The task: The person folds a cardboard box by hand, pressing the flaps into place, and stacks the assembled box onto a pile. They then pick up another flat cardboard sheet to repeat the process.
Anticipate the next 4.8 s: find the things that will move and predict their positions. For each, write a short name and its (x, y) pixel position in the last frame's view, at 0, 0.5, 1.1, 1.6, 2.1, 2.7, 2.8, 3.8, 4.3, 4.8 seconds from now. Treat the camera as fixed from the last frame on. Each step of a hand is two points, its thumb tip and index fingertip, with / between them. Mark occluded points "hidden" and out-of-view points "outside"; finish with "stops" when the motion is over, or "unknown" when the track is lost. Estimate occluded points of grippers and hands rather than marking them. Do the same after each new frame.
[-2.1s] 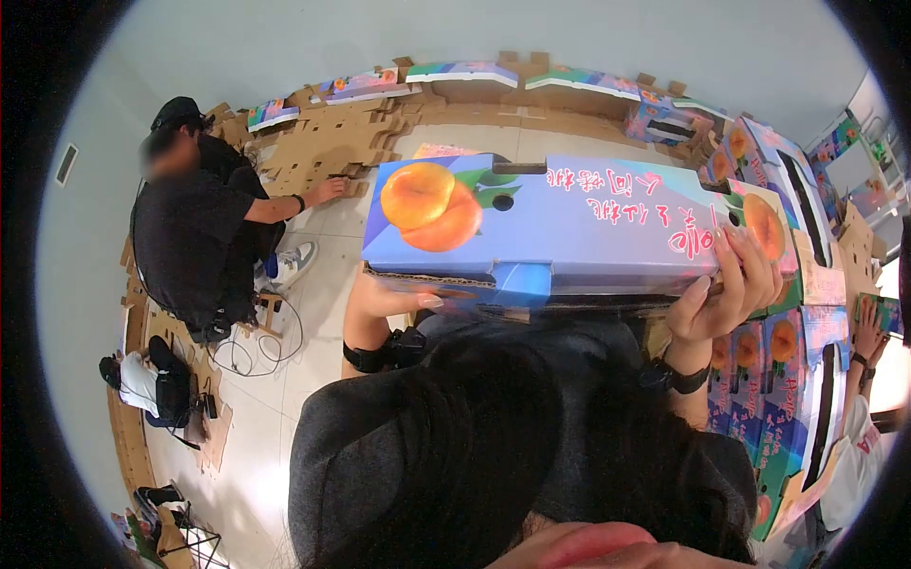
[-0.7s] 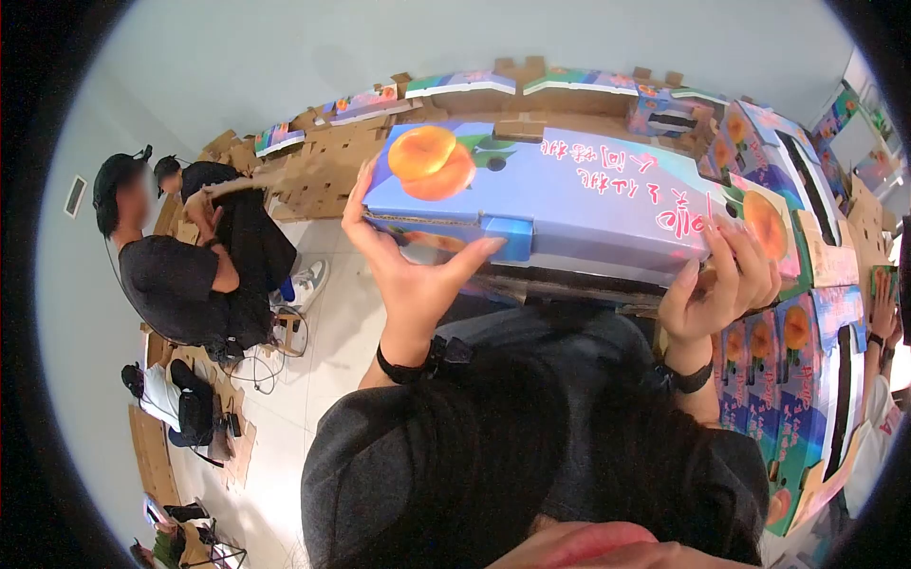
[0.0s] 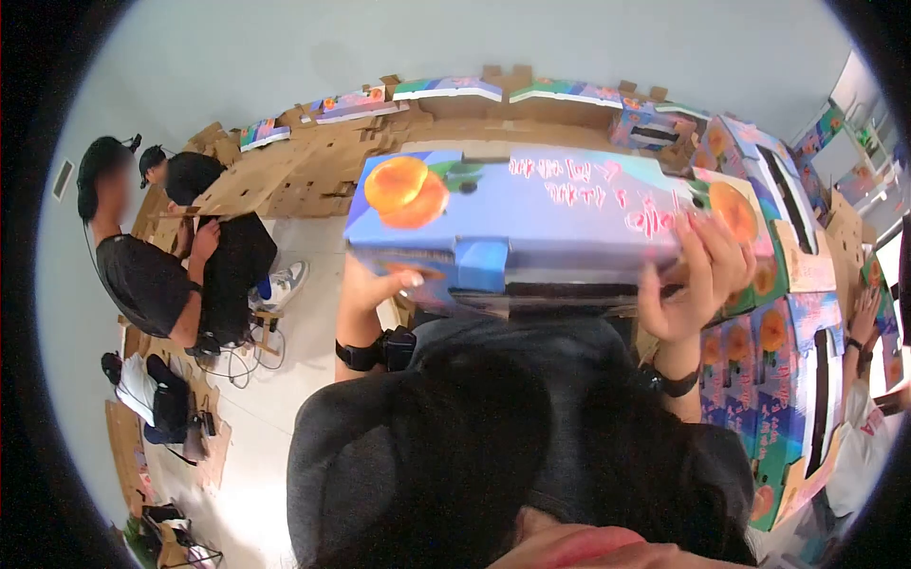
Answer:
colorful peach-print cardboard box: (555, 230) (525, 203) (517, 207) (524, 207) (547, 201) (542, 197) (543, 195) (565, 202) (562, 204) (554, 138)
left hand: (417, 277)/(402, 205) (395, 205)/(381, 176) (418, 258)/(383, 197) (420, 267)/(405, 209) (431, 289)/(416, 232) (438, 279)/(427, 225) (440, 275)/(422, 220) (440, 269)/(430, 229) (444, 256)/(438, 227) (454, 219)/(439, 175)
right hand: (650, 263)/(678, 215) (554, 304)/(543, 244) (506, 249)/(481, 198) (504, 267)/(498, 208) (516, 280)/(505, 222) (519, 263)/(509, 198) (527, 262)/(508, 197) (515, 248)/(510, 209) (522, 242)/(514, 195) (528, 196)/(527, 141)

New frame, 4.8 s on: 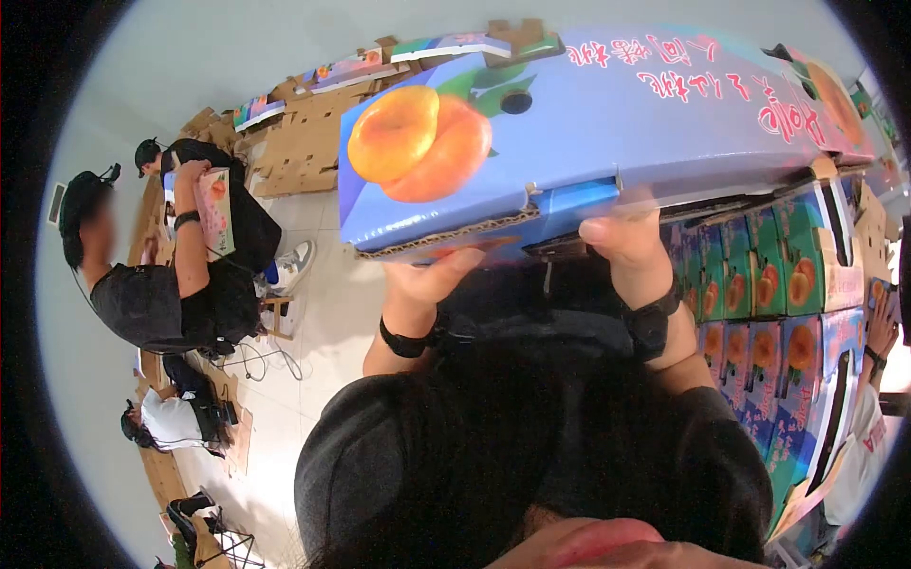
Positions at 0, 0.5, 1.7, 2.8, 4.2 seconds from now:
colorful peach-print cardboard box: (605, 149) (604, 150) (614, 223) (601, 226) (792, 136)
left hand: (470, 259)/(447, 195) (521, 251)/(394, 165) (588, 334)/(615, 319) (599, 349)/(619, 333) (589, 360)/(522, 319)
right hand: (570, 236)/(566, 147) (616, 210)/(575, 131) (697, 256)/(642, 229) (680, 274)/(629, 249) (710, 243)/(756, 158)

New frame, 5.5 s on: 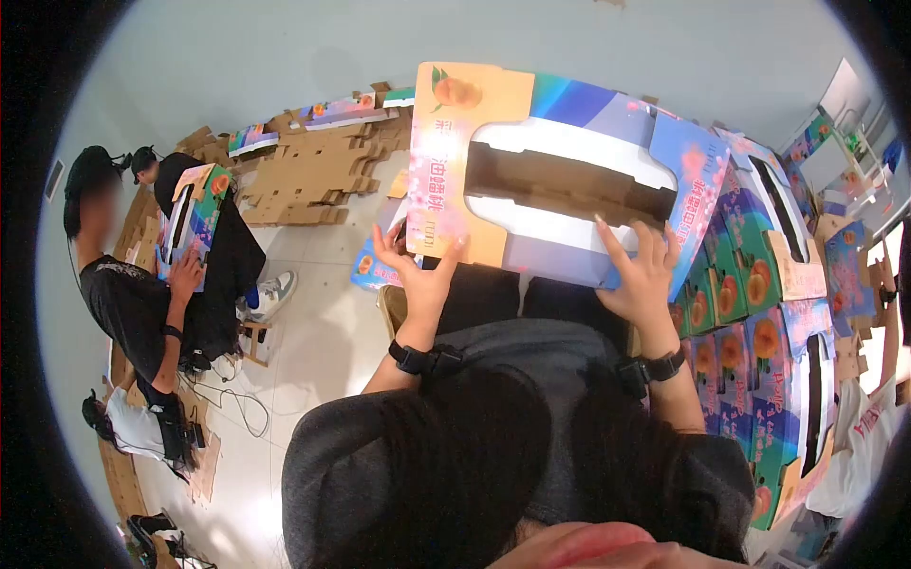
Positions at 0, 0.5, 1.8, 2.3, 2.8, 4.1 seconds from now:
colorful peach-print cardboard box: (562, 178) (564, 180) (561, 173) (558, 172) (740, 195) (839, 382)
left hand: (459, 240)/(376, 225) (456, 236)/(402, 219) (457, 218)/(442, 209) (446, 231)/(434, 223) (382, 234)/(388, 210) (442, 224)/(433, 198)
right hand: (609, 279)/(599, 224) (609, 276)/(599, 220) (577, 259)/(591, 187) (595, 263)/(578, 205) (765, 331)/(810, 251) (800, 491)/(850, 443)

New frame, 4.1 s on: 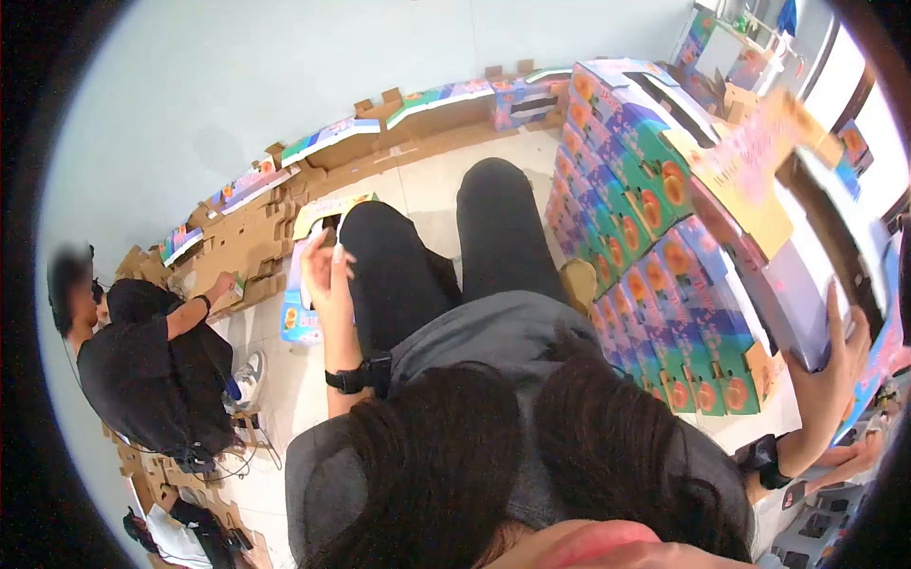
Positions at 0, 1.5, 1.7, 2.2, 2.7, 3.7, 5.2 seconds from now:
colorful peach-print cardboard box: (797, 235) (636, 136) (827, 154) (800, 283) (770, 268) (767, 277) (767, 277)
colorful peach-print cardboard box: (320, 270) (320, 270) (320, 270) (320, 270) (320, 270) (331, 257) (273, 192)
left hand: (340, 250)/(326, 231) (437, 259)/(362, 231) (410, 259)/(340, 232) (328, 264)/(284, 254) (307, 270)/(276, 260) (352, 321)/(333, 275) (256, 233)/(260, 248)
right hand: (809, 357)/(839, 286) (718, 103)/(692, 69) (861, 195)/(873, 170) (791, 333)/(815, 265) (759, 312)/(784, 245) (446, 314)/(461, 305) (438, 279)/(457, 271)

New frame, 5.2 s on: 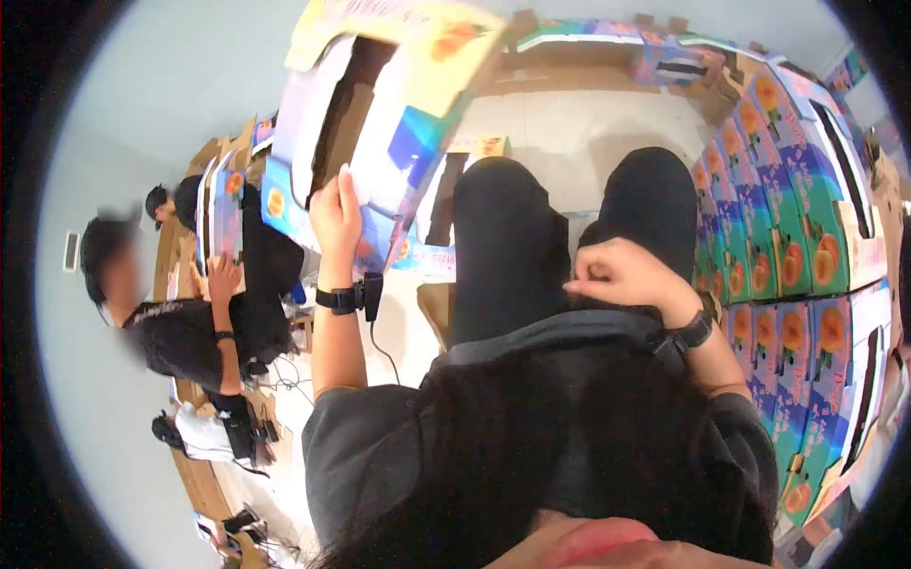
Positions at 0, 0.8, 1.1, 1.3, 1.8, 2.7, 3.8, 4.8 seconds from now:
colorful peach-print cardboard box: (373, 128) (569, 180) (568, 176) (566, 179) (564, 188) (543, 268) (521, 312) (516, 287)
left hand: (346, 173)/(350, 187) (528, 196)/(494, 210) (524, 187)/(499, 194) (513, 185)/(498, 186) (557, 255)/(538, 211) (538, 335)/(536, 302) (426, 375)/(494, 293) (461, 356)/(469, 262)
right hand: (571, 290)/(594, 283) (652, 251)/(663, 210) (638, 230)/(646, 189) (637, 230)/(645, 191) (643, 249)/(653, 210) (701, 311)/(725, 187) (686, 385)/(739, 295) (703, 386)/(753, 284)

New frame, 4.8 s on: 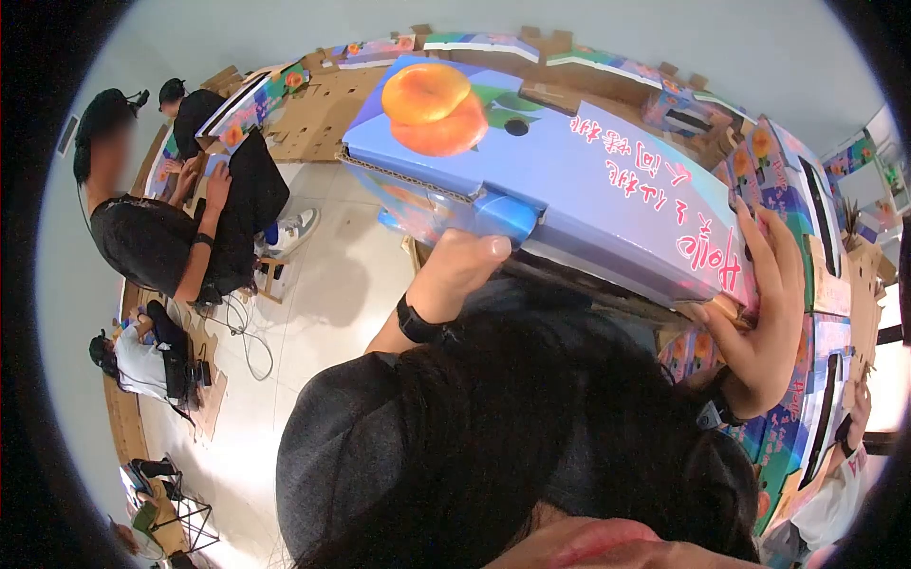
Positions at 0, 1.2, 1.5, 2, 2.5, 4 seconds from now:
colorful peach-print cardboard box: (555, 192) (575, 179) (586, 170) (586, 152) (590, 155) (822, 405)
left hand: (490, 245)/(505, 178) (556, 249)/(580, 253) (583, 225)/(574, 192) (593, 158)/(572, 156) (582, 172)/(581, 150) (388, 161)/(419, 165)
right hand: (703, 309)/(745, 212) (715, 206)/(742, 153) (711, 132)/(723, 104) (599, 247)/(623, 169) (604, 256)/(623, 184) (797, 495)/(840, 454)

